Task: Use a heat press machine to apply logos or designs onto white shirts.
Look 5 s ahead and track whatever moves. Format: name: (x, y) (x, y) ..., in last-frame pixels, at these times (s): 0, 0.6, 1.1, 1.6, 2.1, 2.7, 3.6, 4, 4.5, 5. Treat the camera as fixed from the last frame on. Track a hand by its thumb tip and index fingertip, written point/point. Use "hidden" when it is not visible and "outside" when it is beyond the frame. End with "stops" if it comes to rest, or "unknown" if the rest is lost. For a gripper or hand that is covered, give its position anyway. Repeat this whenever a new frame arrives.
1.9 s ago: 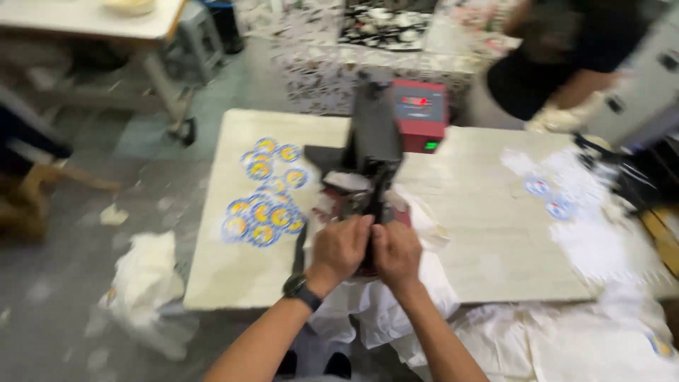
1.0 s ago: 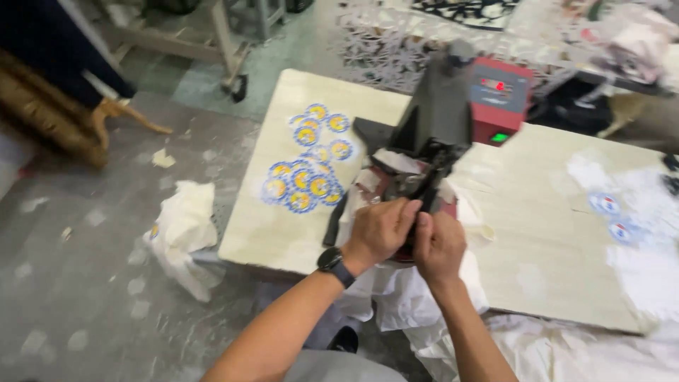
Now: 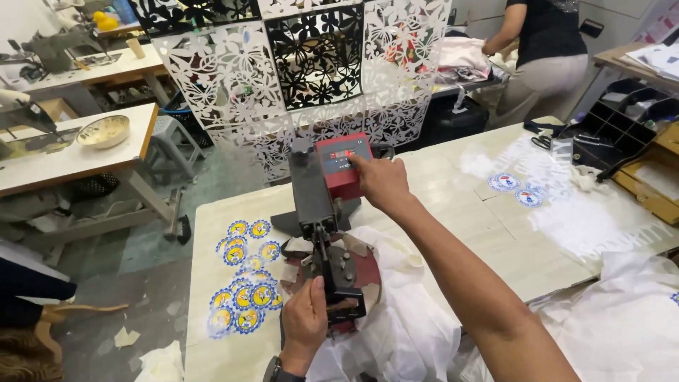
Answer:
black and red heat press swing head with lever: (318, 218) (318, 215) (310, 226) (349, 212) (359, 169) (344, 170) stops
white shirt with round logo: (398, 313) (398, 313) (398, 313) (398, 313) (361, 308) (518, 281) (631, 366) (621, 326) stops
white shirt with round logo: (161, 365) (161, 365) (161, 365) (161, 365) (161, 365) (161, 365) (161, 365) (161, 365) (161, 365) outside
left hand: (319, 285)/(320, 301) (325, 299)/(320, 291) (233, 312)/(273, 285) (267, 259)/(274, 267) (295, 255)/(286, 267) (518, 238)/(507, 256) (613, 380)/(615, 329) outside/(599, 370) outside outside
right hand: (366, 171)/(352, 156) (345, 250)/(351, 247) (304, 309)/(318, 262) (250, 155)/(287, 121) (370, 165)/(400, 139) (535, 279)/(502, 237) outside outside (350, 351)/(355, 354) (142, 380)/(151, 380)

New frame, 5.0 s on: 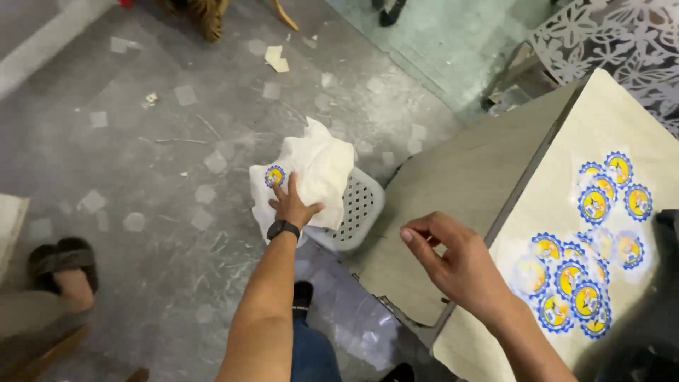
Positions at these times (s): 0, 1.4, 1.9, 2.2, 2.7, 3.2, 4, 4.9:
white shirt with round logo: (306, 178) hidden hidden outside outside outside outside outside
left hand: (322, 206)/(293, 174) outside outside outside outside outside outside outside
right hand: (407, 236)/(404, 238) outside outside outside outside outside outside outside

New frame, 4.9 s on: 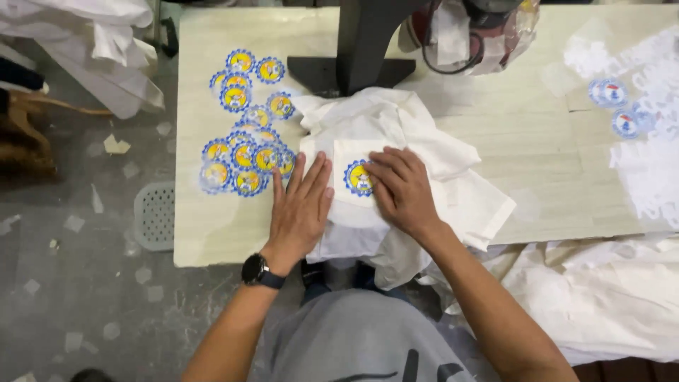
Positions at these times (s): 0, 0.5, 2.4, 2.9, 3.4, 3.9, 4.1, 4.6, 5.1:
black and red heat press swing head with lever: (446, 23) (446, 23) hidden hidden (375, 80) (367, 95) (360, 101) (363, 105) (365, 94)
white shirt with round logo: (387, 186) (391, 183) (419, 211) stops
left hand: (332, 189)/(329, 163) (320, 191)/(299, 173) (347, 145)/(339, 117) (266, 124)/(315, 115) (327, 144)/(442, 195) (379, 222)/(353, 250) (366, 225)/(347, 236) (366, 196)/(356, 198) (362, 192)/(349, 200)
right hand: (371, 178)/(364, 166) (380, 195)/(374, 186) unknown

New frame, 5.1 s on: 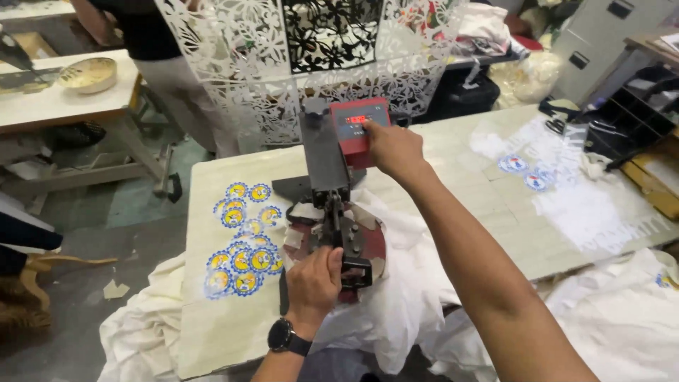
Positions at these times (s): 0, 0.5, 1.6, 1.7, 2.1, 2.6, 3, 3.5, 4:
right hand: (381, 141)/(365, 126) (344, 253)/(346, 250) (377, 153)/(373, 143) (367, 188)/(374, 198) (338, 250)/(351, 267) (338, 254)/(350, 264) stops

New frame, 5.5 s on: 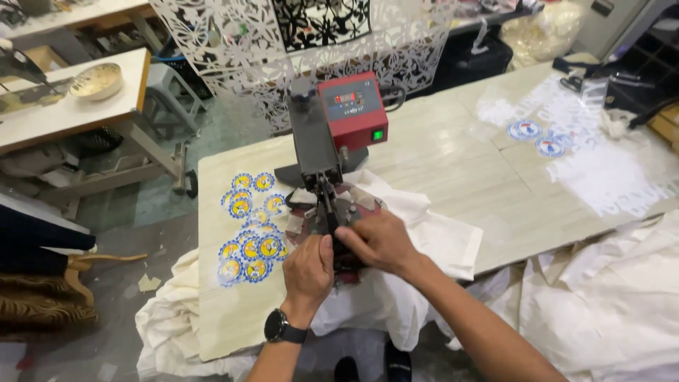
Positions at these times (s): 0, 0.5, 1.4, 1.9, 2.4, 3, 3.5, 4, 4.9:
black and red heat press swing head with lever: (323, 175) (327, 171) (329, 168) (322, 175) (318, 166) (334, 161) (375, 159) (334, 107) (347, 108)
white shirt with round logo: (403, 271) (403, 271) (403, 271) (403, 271) (403, 271) (403, 271) (351, 266) (363, 242) (462, 228)
left hand: (328, 237)/(327, 253) (324, 239)/(323, 254) (325, 243)/(323, 243) (314, 270)/(323, 262) (254, 173)/(265, 155) (211, 61)/(254, 93) (280, 210)/(275, 241) (283, 193)/(279, 208) (426, 140)/(417, 146)
right hand: (342, 225)/(358, 233) (369, 113)/(359, 103) (355, 188)/(361, 194) (344, 264)/(345, 267) (304, 150)/(315, 134) (224, 63)/(284, 34) (318, 96)/(352, 95) (379, 69)/(395, 53) (545, 274)/(527, 257)

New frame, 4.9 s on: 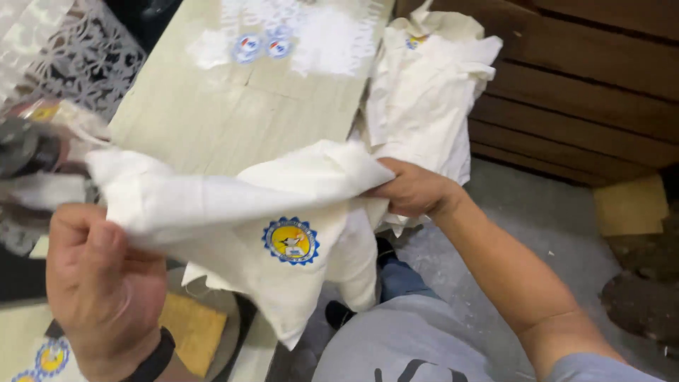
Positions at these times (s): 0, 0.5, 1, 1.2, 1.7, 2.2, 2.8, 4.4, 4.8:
white shirt with round logo: (271, 223) outside (434, 76) (426, 102) (423, 120) (326, 363) (326, 363) (326, 363) hidden
left hand: (102, 228)/(111, 233) outside (442, 90)/(402, 60) (436, 104)/(390, 72) (427, 107)/(380, 85) (430, 162)/(418, 152) outside outside unknown
right hand: (358, 193)/(337, 188) outside (475, 15)/(483, 5) (437, 19)/(421, 19) (432, 35)/(427, 46) (479, 17)/(467, 27) outside outside unknown

